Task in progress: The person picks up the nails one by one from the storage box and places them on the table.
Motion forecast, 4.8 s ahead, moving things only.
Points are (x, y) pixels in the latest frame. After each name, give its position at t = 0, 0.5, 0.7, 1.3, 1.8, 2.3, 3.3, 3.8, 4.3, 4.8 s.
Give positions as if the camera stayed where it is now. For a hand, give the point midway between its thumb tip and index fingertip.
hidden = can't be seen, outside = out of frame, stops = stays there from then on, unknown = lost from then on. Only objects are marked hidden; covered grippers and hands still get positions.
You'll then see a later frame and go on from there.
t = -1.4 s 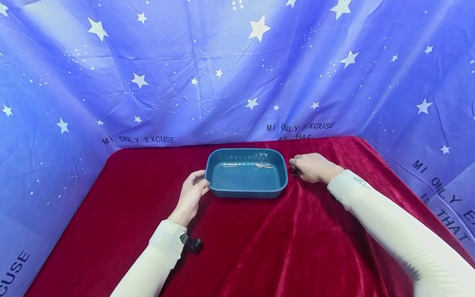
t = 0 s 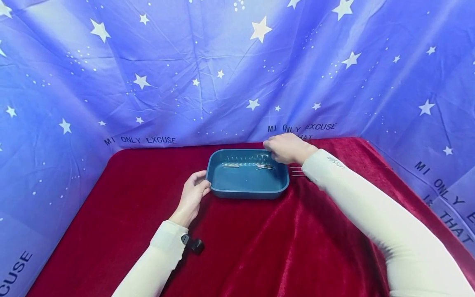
right hand: (280, 153) (264, 154) (259, 154) (244, 160) (238, 164) (235, 166) stops

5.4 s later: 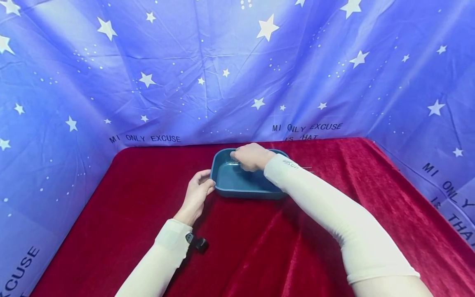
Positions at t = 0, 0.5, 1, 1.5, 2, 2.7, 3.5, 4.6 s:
thin silver nail: (235, 163) (245, 153) (255, 150) (266, 151) (275, 153) (286, 156) (296, 162) (302, 178)
right hand: (245, 163) (255, 155) (266, 151) (275, 153) (285, 155) (298, 158) (307, 164) (314, 180)

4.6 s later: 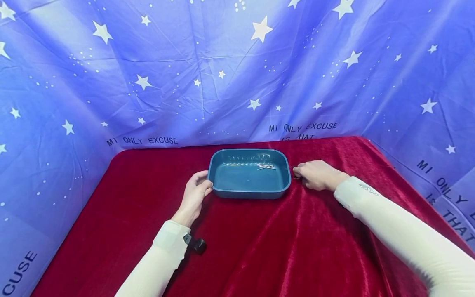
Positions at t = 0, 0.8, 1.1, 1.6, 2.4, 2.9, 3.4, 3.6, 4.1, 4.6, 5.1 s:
right hand: (310, 179) (310, 179) (310, 179) (309, 175) (302, 169) (297, 167) (295, 164) (295, 164) (294, 165) stops

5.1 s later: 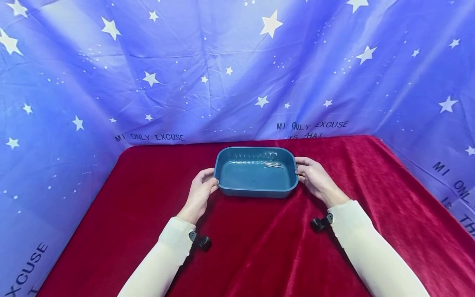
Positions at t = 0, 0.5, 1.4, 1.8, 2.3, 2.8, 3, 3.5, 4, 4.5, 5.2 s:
left hand: (222, 176) (222, 176) (220, 173) (221, 168) (227, 157) (248, 149) (258, 152) (267, 154) (280, 156) (282, 163) (284, 168)

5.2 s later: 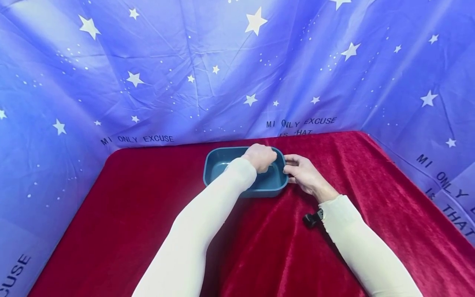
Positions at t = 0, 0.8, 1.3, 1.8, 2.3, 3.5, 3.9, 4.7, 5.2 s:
thin silver nail: hidden hidden hidden hidden (269, 164) (256, 161) (245, 161) (213, 162) (196, 165)
left hand: (274, 166) (275, 166) (275, 166) (275, 167) (273, 166) (256, 162) (246, 163) (213, 162) (197, 164)

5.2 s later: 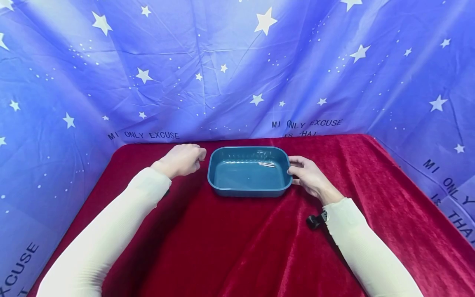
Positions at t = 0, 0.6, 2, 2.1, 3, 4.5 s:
thin silver nail: (202, 163) (197, 170) (197, 175) (198, 175) (198, 175) hidden
left hand: (203, 162) (198, 168) (199, 175) (200, 175) (202, 173) (231, 152)

